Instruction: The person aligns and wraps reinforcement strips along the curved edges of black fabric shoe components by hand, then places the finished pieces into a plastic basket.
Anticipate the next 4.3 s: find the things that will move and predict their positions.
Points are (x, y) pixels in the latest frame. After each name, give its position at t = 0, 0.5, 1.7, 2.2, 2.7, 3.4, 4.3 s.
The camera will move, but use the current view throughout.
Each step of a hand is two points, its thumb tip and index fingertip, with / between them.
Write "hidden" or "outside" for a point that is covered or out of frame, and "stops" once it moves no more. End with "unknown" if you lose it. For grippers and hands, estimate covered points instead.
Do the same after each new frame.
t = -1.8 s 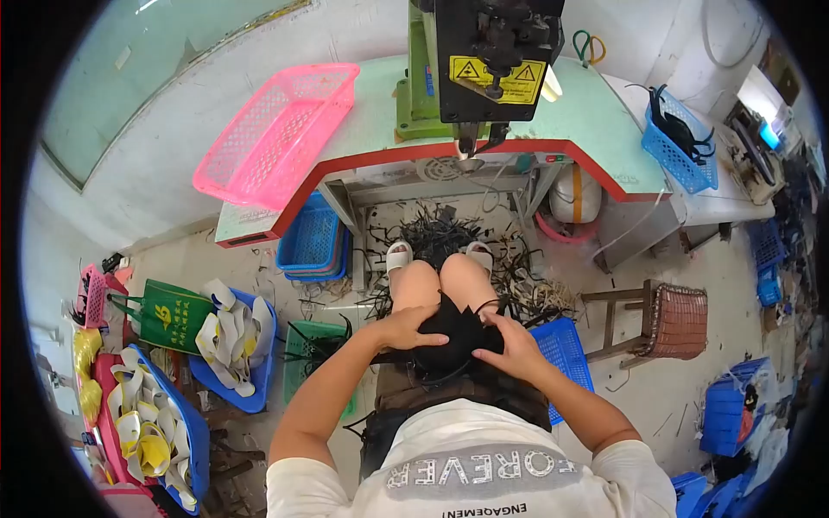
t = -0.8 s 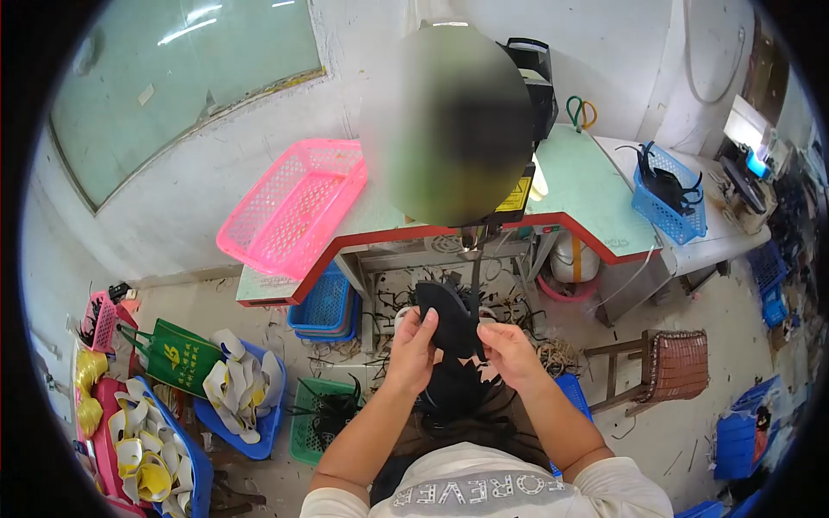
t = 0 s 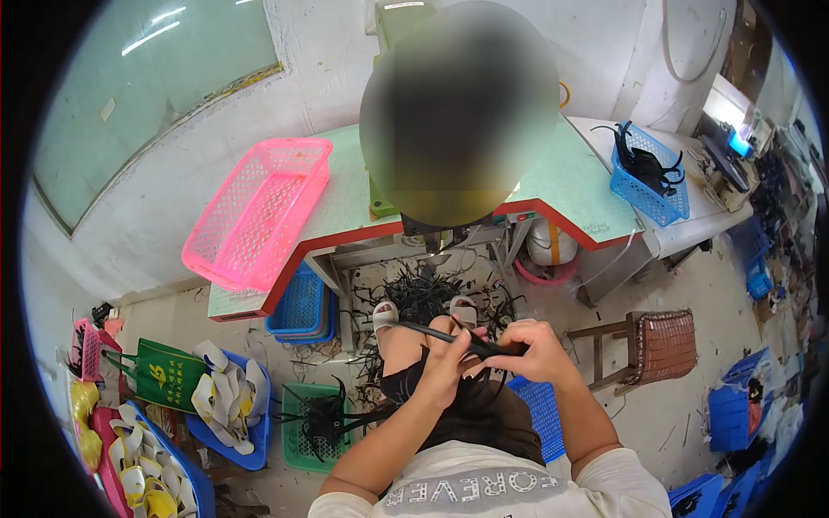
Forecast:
black fabric shoe piece with strap: (482, 347) (478, 336) (480, 277) (469, 275) (453, 276) (430, 280) (426, 302)
left hand: (466, 330)/(467, 317) (452, 335)/(452, 331) (450, 272)/(459, 282) (434, 278)/(445, 288) (418, 288)/(436, 293) (396, 296)/(412, 299) (394, 314)/(414, 324)
right hand: (491, 363)/(504, 351) (510, 359)/(513, 346) (524, 289)/(516, 286) (512, 277)/(510, 278) (497, 260)/(495, 265) (465, 265)/(467, 261) (467, 300)/(460, 285)

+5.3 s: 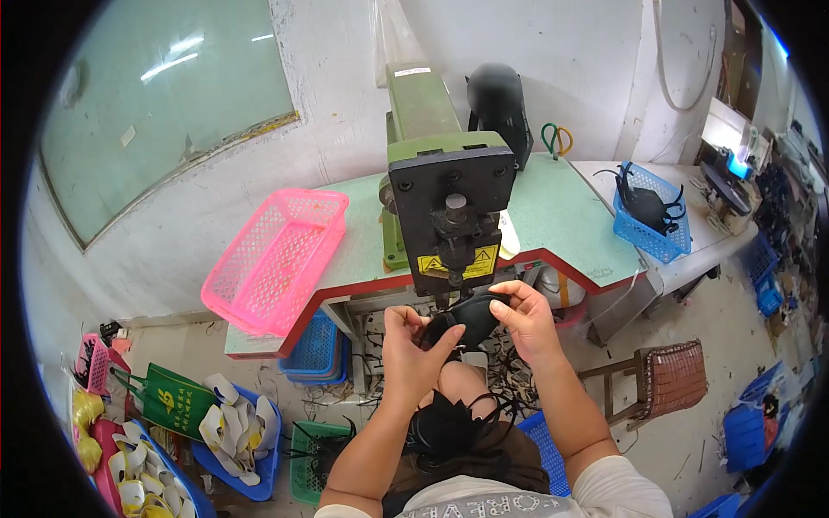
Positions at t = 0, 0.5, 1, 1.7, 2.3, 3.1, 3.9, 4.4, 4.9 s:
black fabric shoe piece with strap: (466, 320) (451, 324) (439, 338) (450, 359) (468, 354) (479, 402) (481, 377) (465, 344) (463, 326)
left hand: (456, 329)/(419, 322) (432, 334)/(405, 324) (420, 358)/(409, 349) (424, 378)/(418, 364) (462, 387)/(453, 370) (472, 391)/(466, 359) (466, 377)/(450, 363) (459, 360)/(430, 345) (454, 333)/(425, 326)
right hand: (494, 306)/(492, 290) (480, 319)/(473, 313) (458, 332)/(456, 336) (471, 357)/(465, 349) (499, 356)/(494, 328) (502, 403)/(499, 386) (481, 388)/(477, 370) (487, 333)/(490, 326) (484, 310)/(485, 305)

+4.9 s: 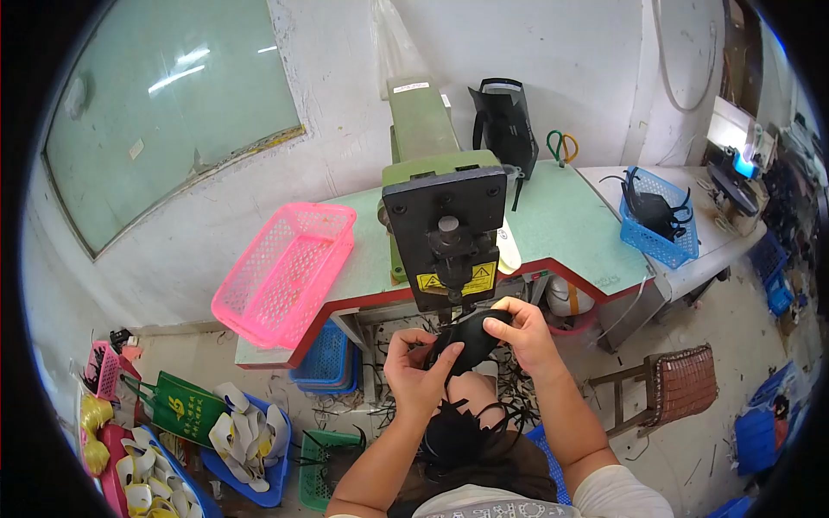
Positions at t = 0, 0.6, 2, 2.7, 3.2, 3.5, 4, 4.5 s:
black fabric shoe piece with strap: (469, 338) (454, 346) (583, 242) stops
black fabric shoe piece with strap: hidden hidden hidden (457, 432) (408, 411) (379, 416) (372, 408) (404, 405)
left hand: (458, 345)/(430, 339) (442, 357)/(413, 344) (469, 447)/(436, 416) (464, 453)/(449, 434) (410, 414)/(417, 410) (376, 419)/(381, 410) (373, 409)/(373, 399) (378, 395)/(378, 393)
right hand: (488, 322)/(489, 317) (477, 334)/(476, 327) (665, 237)/(679, 232) (499, 448)/(493, 436) (454, 423)/(450, 428) (409, 416)/(410, 422) (386, 411)/(386, 405) (419, 417)/(422, 405)

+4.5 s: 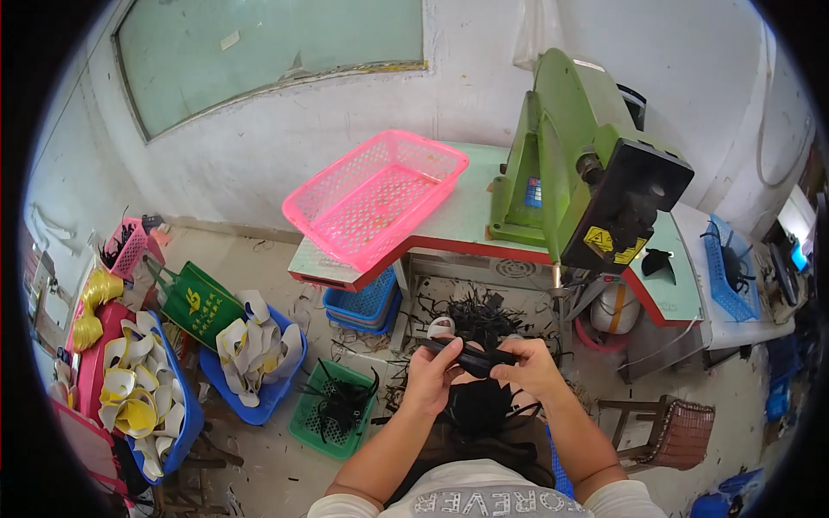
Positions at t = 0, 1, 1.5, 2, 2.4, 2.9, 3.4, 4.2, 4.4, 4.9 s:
black fabric shoe piece with strap: (477, 359) (589, 324) (590, 322) (585, 316) (575, 311) (565, 308) (550, 308) (540, 308) (534, 310) (555, 332)
left hand: (455, 341)/(453, 339) (571, 311)/(571, 325) (572, 309)/(572, 323) (565, 309)/(568, 322) (552, 309)/(556, 324) (539, 315)/(543, 326) (523, 317)/(524, 325) (507, 319)/(523, 318) (493, 321)/(511, 317) (548, 325)/(531, 309)
right hand: (490, 374)/(492, 363) (607, 350)/(601, 347) (608, 347)/(602, 346) (606, 336)/(602, 332) (603, 324)/(599, 318) (596, 308)/(590, 307) (579, 302)/(577, 303) (573, 304)/(570, 304) (566, 315)/(566, 309) (582, 344)/(584, 331)

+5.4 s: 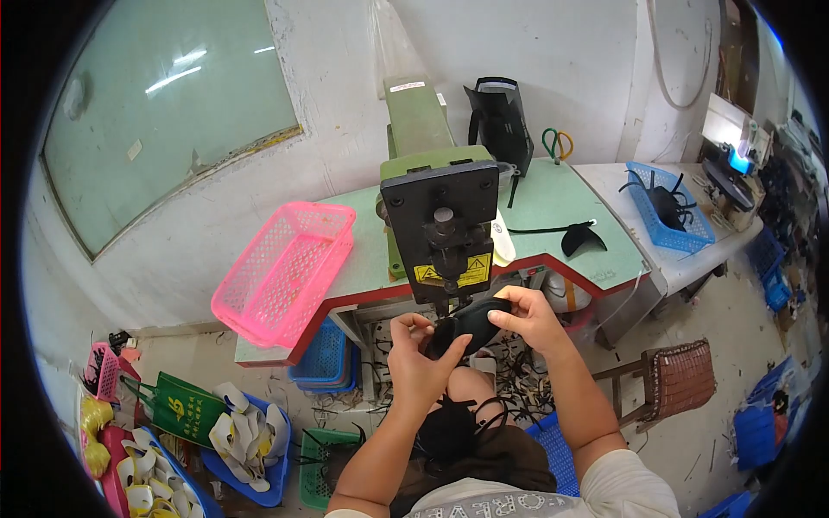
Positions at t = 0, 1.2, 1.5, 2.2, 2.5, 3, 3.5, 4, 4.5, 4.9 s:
black fabric shoe piece with strap: (468, 326) (443, 339) (433, 350) (584, 222) (579, 237) stops
black fabric shoe piece with strap: hidden hidden hidden hidden hidden (453, 422) (435, 400) (477, 393) (489, 356) (493, 336)
left hand: (463, 338)/(425, 325) (426, 356)/(414, 350) (422, 375)/(407, 368) (440, 436)/(419, 413) (461, 447)/(437, 416) (459, 442)/(442, 418) (443, 412)/(440, 397) (479, 381)/(475, 374) (472, 358)/(474, 368) (470, 333)/(471, 341)
right hand: (492, 316)/(491, 310) (459, 333)/(466, 342) (445, 343)/(454, 348) (607, 224)/(599, 229) (600, 243)/(596, 251) (497, 418)/(495, 417) (471, 402)/(453, 405) (497, 412)/(504, 401) (528, 367)/(514, 359) (531, 349)/(525, 346)

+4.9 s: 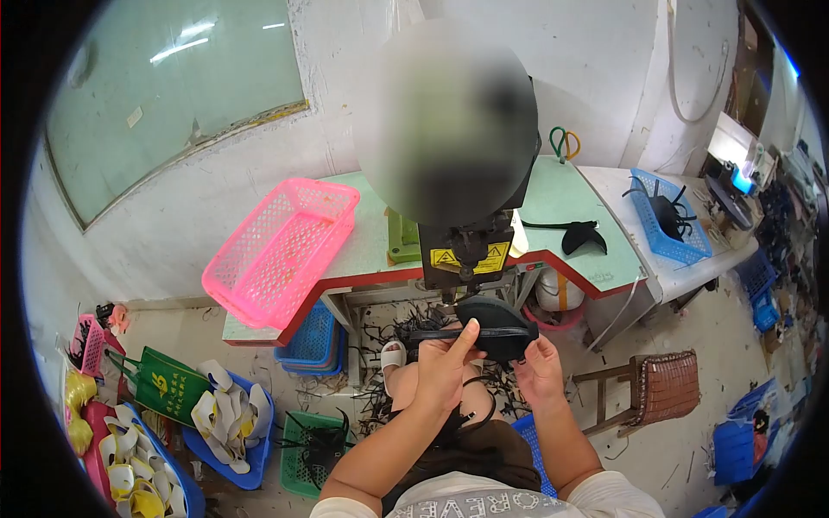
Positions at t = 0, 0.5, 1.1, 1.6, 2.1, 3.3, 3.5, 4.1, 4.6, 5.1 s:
black fabric shoe piece with strap: (495, 328) (484, 322) (468, 320) (451, 323) (441, 326) (473, 328) (469, 319) (453, 320) (438, 334) (515, 362)
left hand: (473, 324)/(473, 331) (463, 323)/(465, 331) (443, 335)/(447, 342) (425, 339)/(436, 341) (414, 344)/(426, 344) (463, 341)/(435, 325) (462, 331)/(429, 319) (434, 327)/(404, 313) (425, 359)/(409, 348) (425, 404)/(390, 364)
right hand: (531, 344)/(525, 340) (521, 332)/(518, 328) (504, 311)/(503, 313) (485, 306)/(485, 308) (474, 309)/(474, 310) (494, 321)/(496, 310) (493, 308)/(495, 300) (481, 317)/(474, 308) (458, 329)/(465, 337) (544, 331)/(545, 330)

